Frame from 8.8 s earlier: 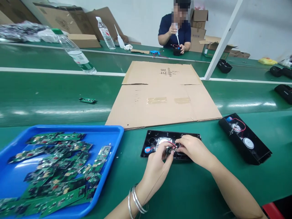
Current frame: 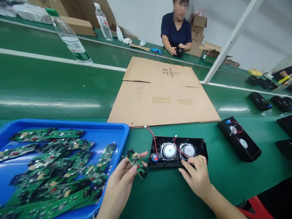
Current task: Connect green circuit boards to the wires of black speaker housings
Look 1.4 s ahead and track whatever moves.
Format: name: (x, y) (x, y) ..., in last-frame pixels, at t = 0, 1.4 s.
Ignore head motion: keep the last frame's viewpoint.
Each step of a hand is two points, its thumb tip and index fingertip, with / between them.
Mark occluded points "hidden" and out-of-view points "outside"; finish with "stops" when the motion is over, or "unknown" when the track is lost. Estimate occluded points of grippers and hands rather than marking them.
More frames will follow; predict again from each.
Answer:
black speaker housing with wires: (178, 152) (165, 153)
green circuit board: (136, 164) (114, 179)
left hand: (138, 162)/(139, 157) (121, 180)/(115, 173)
right hand: (183, 166)/(182, 164) (130, 173)/(126, 179)

